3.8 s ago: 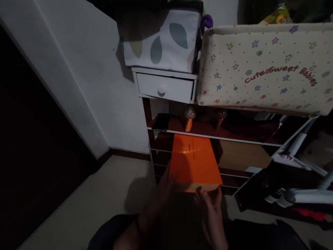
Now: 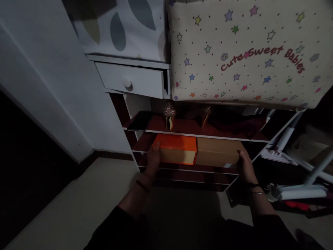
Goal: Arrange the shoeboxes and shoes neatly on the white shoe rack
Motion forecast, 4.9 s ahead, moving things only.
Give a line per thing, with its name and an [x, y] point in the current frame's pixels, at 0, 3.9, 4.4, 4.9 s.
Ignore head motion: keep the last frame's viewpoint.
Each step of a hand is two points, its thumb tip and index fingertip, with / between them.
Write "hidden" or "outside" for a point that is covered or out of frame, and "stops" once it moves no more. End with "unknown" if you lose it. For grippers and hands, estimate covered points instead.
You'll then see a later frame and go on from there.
glittery high-heeled shoe: [206, 115] hidden [193, 116] [190, 116]
left hand: [159, 140]/[161, 144] [174, 118]/[164, 111] [176, 116]/[167, 112] unknown

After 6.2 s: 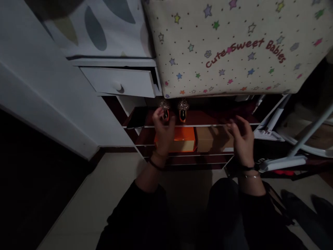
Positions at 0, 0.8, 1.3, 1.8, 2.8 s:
dark red shoe: hidden [229, 111] [218, 113] [208, 111] [207, 112]
dark red shoe: hidden [248, 111] [243, 111] [238, 110] [230, 110]
left hand: [176, 115]/[164, 107] [242, 104]/[236, 106] [217, 97]/[211, 104] [211, 100]/[205, 105] [208, 102]/[204, 106]
right hand: [230, 125]/[233, 117] [278, 154]/[277, 150] unknown

